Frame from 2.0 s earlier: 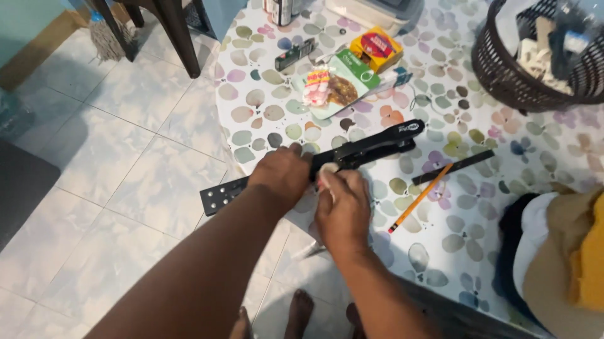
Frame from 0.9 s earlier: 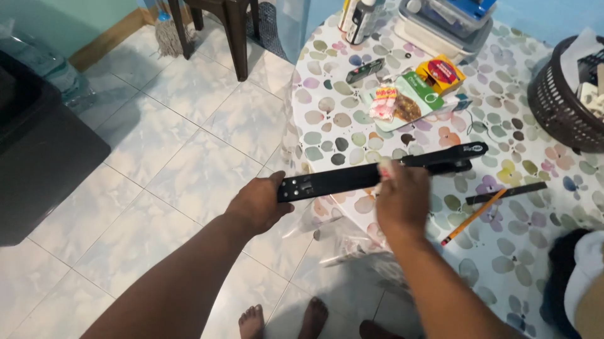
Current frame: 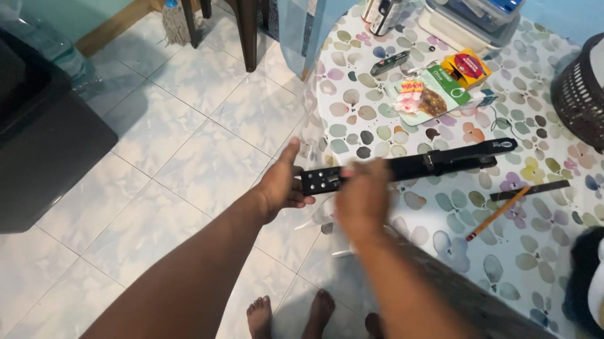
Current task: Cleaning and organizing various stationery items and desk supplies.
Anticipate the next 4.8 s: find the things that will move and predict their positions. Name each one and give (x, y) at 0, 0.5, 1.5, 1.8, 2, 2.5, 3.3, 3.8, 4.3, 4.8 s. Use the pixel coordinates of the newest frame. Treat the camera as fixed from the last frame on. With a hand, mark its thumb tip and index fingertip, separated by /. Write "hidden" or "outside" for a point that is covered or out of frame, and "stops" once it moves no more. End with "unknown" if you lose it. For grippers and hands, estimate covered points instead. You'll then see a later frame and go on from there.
cream cloth with pink patches: (347, 174) (390, 160) (333, 183) (427, 171) (387, 179) (420, 176) (401, 182) (382, 181) (402, 178) (494, 183)
left hand: (294, 143)/(304, 174) (291, 137)/(304, 170) (304, 145)/(321, 177) (328, 181)/(316, 165) (318, 200)/(323, 160) (306, 189)/(326, 161) (313, 196)/(326, 167) (313, 197)/(328, 169) (309, 192)/(325, 168) (313, 194)/(330, 169)
right hand: (352, 181)/(351, 171) (395, 165)/(388, 155) (343, 198)/(336, 179) (424, 179)/(428, 177) (382, 191)/(381, 183) (418, 186)/(419, 176) (402, 188)/(403, 178) (382, 187)/(379, 177) (398, 186)/(391, 172) (489, 180)/(488, 178)

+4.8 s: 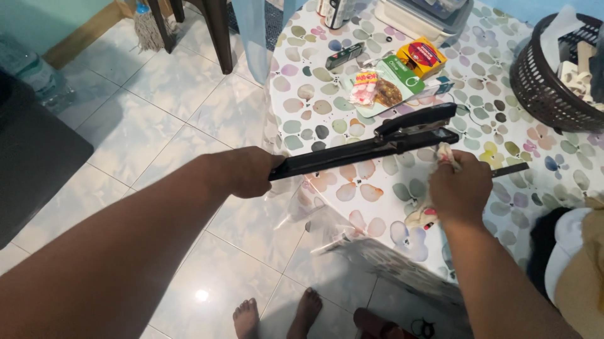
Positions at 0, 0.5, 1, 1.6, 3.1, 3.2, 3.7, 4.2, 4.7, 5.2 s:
black long-reach stapler: (361, 151) (352, 137) (356, 138) (364, 143) (374, 141) (383, 132) (407, 124) (437, 98) (406, 105) (407, 100)
cream cloth with pink patches: (442, 162) (393, 161) (452, 140) (472, 103) (519, 156) stops
left hand: (265, 187)/(285, 161) (259, 170)/(272, 156) (264, 168)/(276, 162) (274, 165)/(281, 154) (288, 171)/(284, 166) (298, 172)/(293, 164) (323, 169)/(318, 163) (354, 155)/(346, 148) (372, 151)/(342, 147) (380, 147)/(358, 159)
right hand: (442, 159)/(443, 158) (382, 172)/(378, 159) (422, 151)/(422, 143) (431, 136)/(424, 130) (424, 143)/(403, 159) (419, 130)/(392, 143) (442, 108)/(419, 113) (485, 77)/(457, 78) (435, 89)/(410, 91) (448, 74)/(410, 84)

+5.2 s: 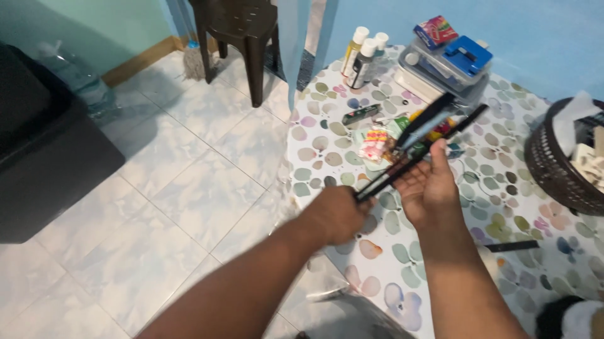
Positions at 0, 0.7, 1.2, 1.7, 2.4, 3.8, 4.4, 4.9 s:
black long-reach stapler: (408, 163) (387, 162) (393, 165) (385, 172) (353, 206) stops
cream cloth with pink patches: (486, 261) (486, 261) (486, 261) (486, 261) (486, 261) (432, 217) (400, 233) (396, 231)
left hand: (375, 206)/(354, 213) (358, 206)/(327, 215) (370, 198)/(338, 224) (363, 206)/(322, 205) (335, 230)/(313, 202) (338, 221)/(312, 213) (339, 220)/(313, 212) (341, 220)/(318, 211)
right hand: (450, 144)/(413, 146) (428, 140)/(391, 160) (423, 147)/(397, 159) (428, 160)/(396, 157) (406, 199)/(381, 202) (409, 216)/(429, 213) (390, 231)/(395, 215) (388, 235)/(390, 211)

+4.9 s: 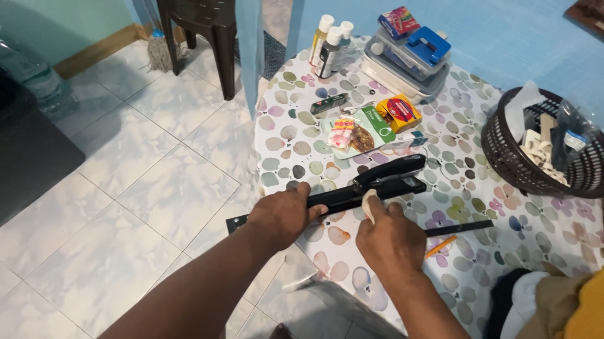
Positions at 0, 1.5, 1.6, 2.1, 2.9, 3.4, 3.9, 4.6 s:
black long-reach stapler: (335, 199) (336, 201) (336, 202) (339, 212) (344, 218) (339, 220) (351, 216) (352, 217)
cream cloth with pink patches: (370, 205) (372, 214) (370, 213) (364, 232) (368, 247) (367, 242) (371, 239) (369, 237)
left hand: (323, 207)/(301, 200) (329, 213)/(306, 201) (330, 215)/(304, 203) (328, 229)/(306, 211) (324, 243)/(315, 224) (313, 237)/(312, 222) (343, 234)/(344, 214) (356, 207)/(345, 204)
right hand: (369, 221)/(371, 197) (374, 225)/(373, 201) (374, 225)/(373, 200) (362, 226)/(374, 220) (370, 221)/(377, 227) (363, 227)/(373, 227) (375, 233)/(374, 219) (370, 230)/(373, 223)

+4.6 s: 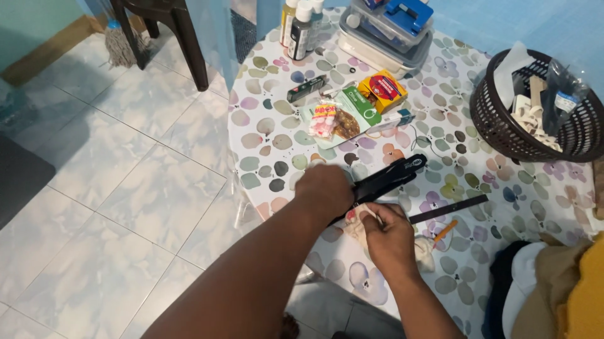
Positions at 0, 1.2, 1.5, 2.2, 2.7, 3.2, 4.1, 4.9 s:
black long-reach stapler: (344, 202) (344, 210) (341, 210) (335, 213) (334, 214) (332, 212) (328, 199) (331, 200)
cream cloth with pink patches: (362, 226) (414, 228) (400, 232) (381, 232) (358, 237) (334, 239) (338, 229) (343, 220)
left hand: (347, 192)/(336, 190) (351, 183)/(336, 187) (337, 194)/(329, 195) (308, 206)/(304, 203) (293, 214)/(283, 215) (266, 261)/(266, 260) (267, 220)/(256, 222) (266, 228)/(257, 222)
right hand: (364, 214)/(366, 206) (358, 224)/(360, 216) (344, 235)/(342, 233) (338, 241)/(341, 238) (326, 239)/(343, 225) (331, 243)/(320, 205) (292, 233)/(303, 209) (309, 224)/(298, 196)

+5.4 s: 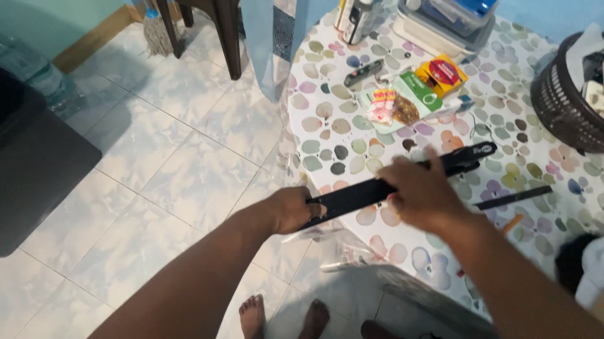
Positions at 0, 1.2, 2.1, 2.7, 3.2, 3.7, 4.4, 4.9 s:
black long-reach stapler: (385, 186) (384, 180) (390, 182) (387, 185) (386, 181) (389, 180) (394, 174) (394, 174)
cream cloth with pink patches: (406, 188) (428, 198) (425, 191) (423, 198) (489, 204) (505, 198) (490, 213) (484, 218)
left hand: (323, 207)/(306, 205) (318, 205)/(303, 204) (372, 205)/(362, 177) (367, 195)/(366, 186) (366, 189)/(358, 178) (376, 190)/(367, 186) (383, 181)/(368, 177) (384, 184)/(367, 178)
right hand: (392, 198)/(382, 173) (346, 210)/(336, 173) (410, 189)/(435, 181) (431, 210)/(441, 196) (508, 203)/(521, 197) (531, 196)/(526, 192) (519, 177)/(519, 174) (488, 192)/(498, 179)

